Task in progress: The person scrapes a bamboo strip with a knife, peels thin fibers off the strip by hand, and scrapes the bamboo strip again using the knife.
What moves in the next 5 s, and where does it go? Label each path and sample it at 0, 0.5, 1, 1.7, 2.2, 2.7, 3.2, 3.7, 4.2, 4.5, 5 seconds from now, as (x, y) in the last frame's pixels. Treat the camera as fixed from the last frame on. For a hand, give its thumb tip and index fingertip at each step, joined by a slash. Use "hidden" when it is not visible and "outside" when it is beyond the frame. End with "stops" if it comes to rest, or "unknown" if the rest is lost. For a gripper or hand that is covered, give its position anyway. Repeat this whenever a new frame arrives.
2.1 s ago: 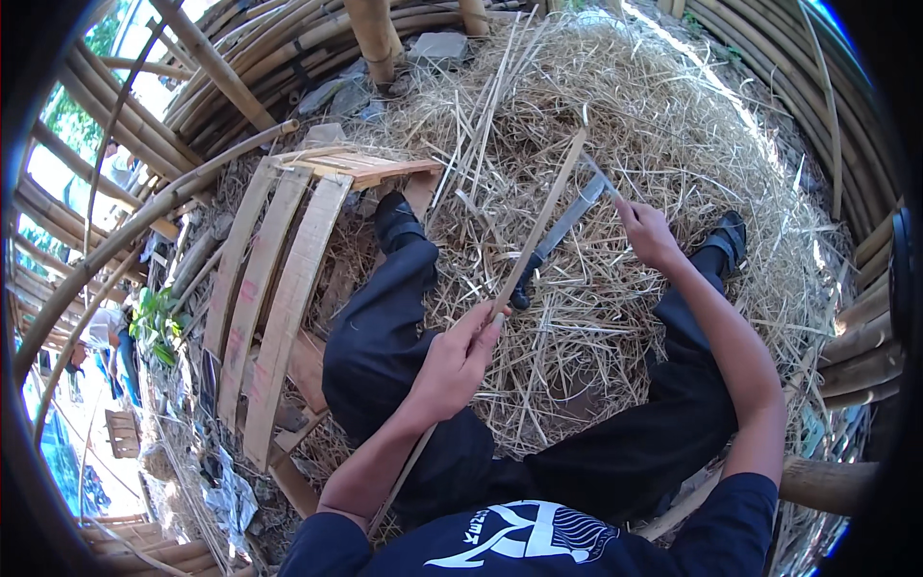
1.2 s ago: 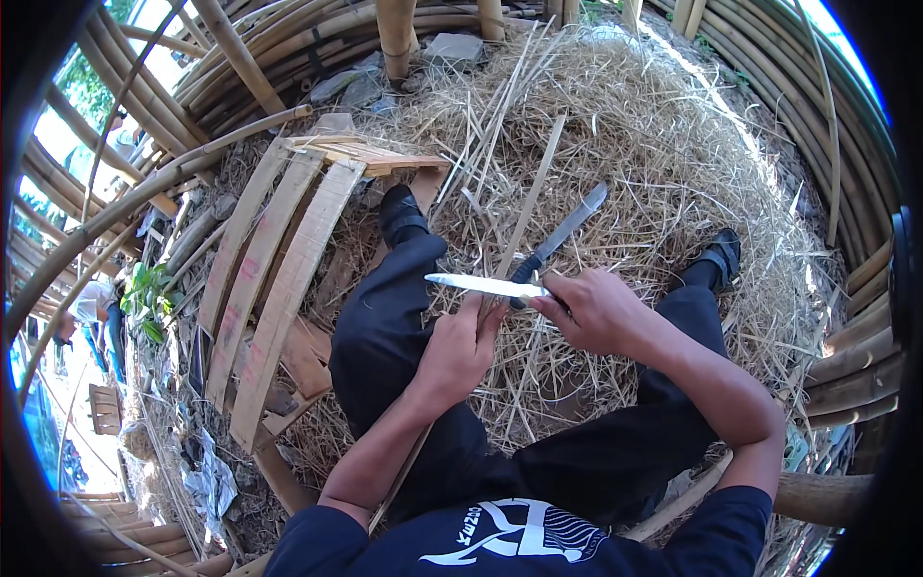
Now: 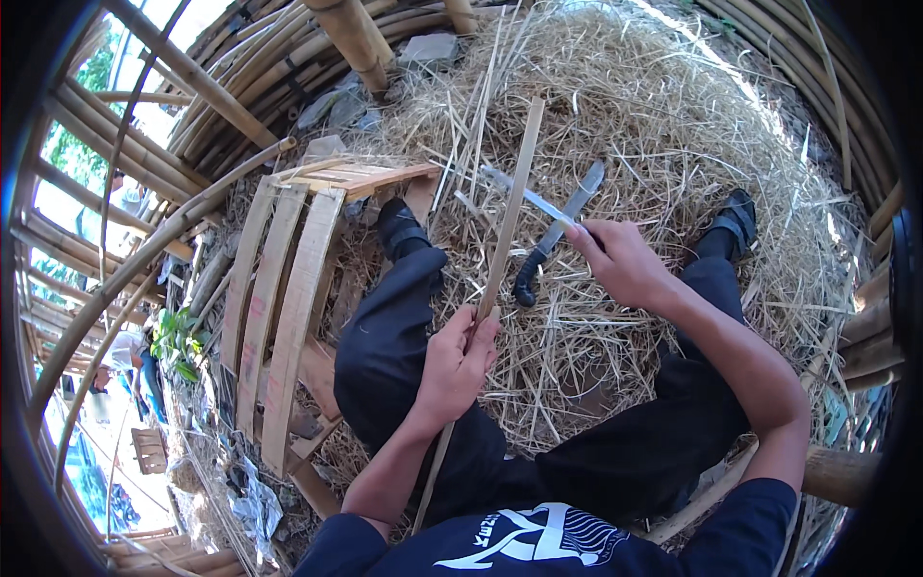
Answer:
long thin bamboo strip: (486, 306) (485, 301) (484, 317) (447, 321) (468, 306) (451, 321) (486, 321) (496, 325) (485, 336) (475, 327) (474, 329)
small shiny pointed knife: (548, 209) (511, 263) (501, 298) (627, 137) (518, 252) (659, 142) (525, 250) (529, 252) (528, 229) (552, 183) (656, 146)
left hand: (492, 321)/(495, 333) (489, 318)/(499, 310) (490, 321)/(494, 323) (464, 302)/(478, 305) (496, 273)/(506, 280) (477, 312)/(486, 321) (505, 297)/(516, 310) (514, 297)/(519, 309) (502, 294)/(501, 304) (493, 292)/(494, 305) (494, 305)/(499, 318)
right hand: (574, 227)/(590, 249) (545, 269)/(561, 278) (523, 306)/(546, 296) (641, 169)/(650, 192) (538, 268)/(555, 268) (663, 168)/(671, 180) (558, 262)/(573, 258) (558, 265)/(571, 264) (554, 240)/(566, 236) (579, 204)/(593, 202) (672, 178)/(682, 177)

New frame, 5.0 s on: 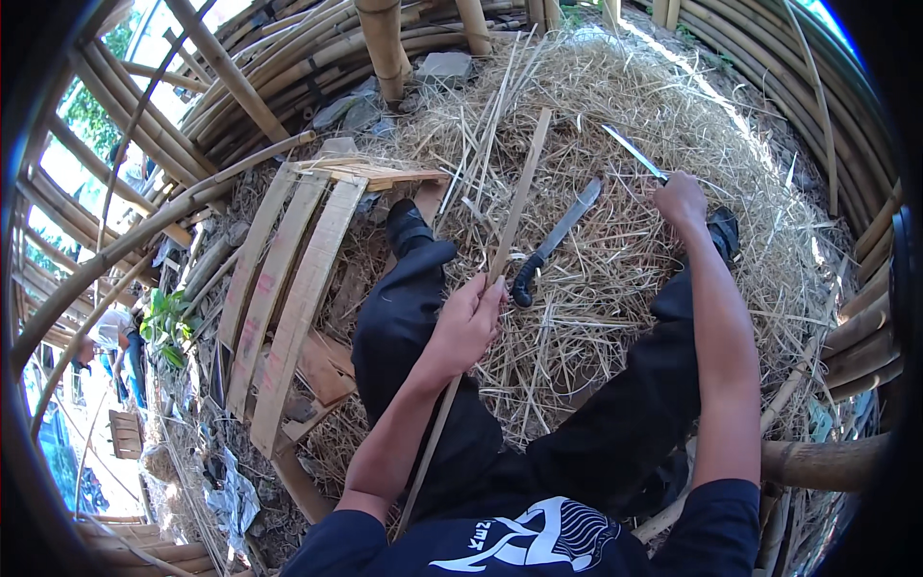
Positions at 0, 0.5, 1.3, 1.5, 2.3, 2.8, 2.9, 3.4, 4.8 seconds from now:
long thin bamboo strip: (482, 306) (485, 291) (488, 280) (488, 280) (476, 278) (482, 296) (485, 300) (489, 291) (478, 296)
small shiny pointed knife: (646, 163) (512, 231) (546, 224) (516, 242) (563, 175) (529, 224) (566, 174) (571, 198) (632, 145)
left hand: (501, 283)/(504, 297) (500, 272)/(508, 251) (497, 269)/(511, 252) (498, 269)/(514, 256) (490, 271)/(502, 255) (498, 275)/(510, 262) (499, 283)/(511, 272) (505, 284)/(514, 267) (482, 290)/(500, 277)
right hand: (659, 191)/(668, 192) (547, 239)/(553, 239) (569, 230)/(574, 235) (550, 246)/(555, 248) (578, 190)/(583, 202) (562, 215)/(571, 219) (590, 188)/(597, 190) (589, 215)/(596, 220) (625, 165)/(633, 170)

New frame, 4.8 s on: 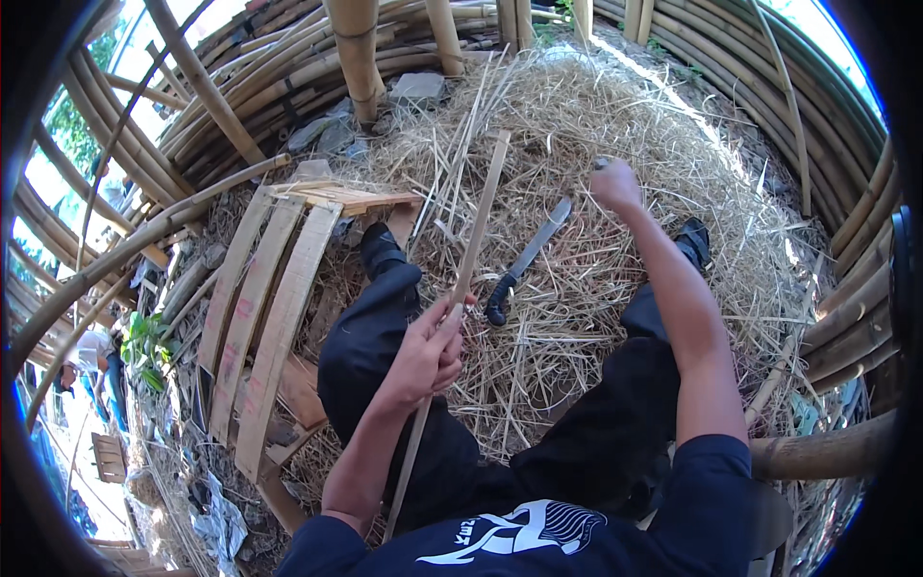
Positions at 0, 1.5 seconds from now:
long thin bamboo strip: (450, 320) (448, 342)
small shiny pointed knife: (598, 164) (488, 286)
right hand: (592, 185)/(600, 189) (520, 283)/(532, 283)

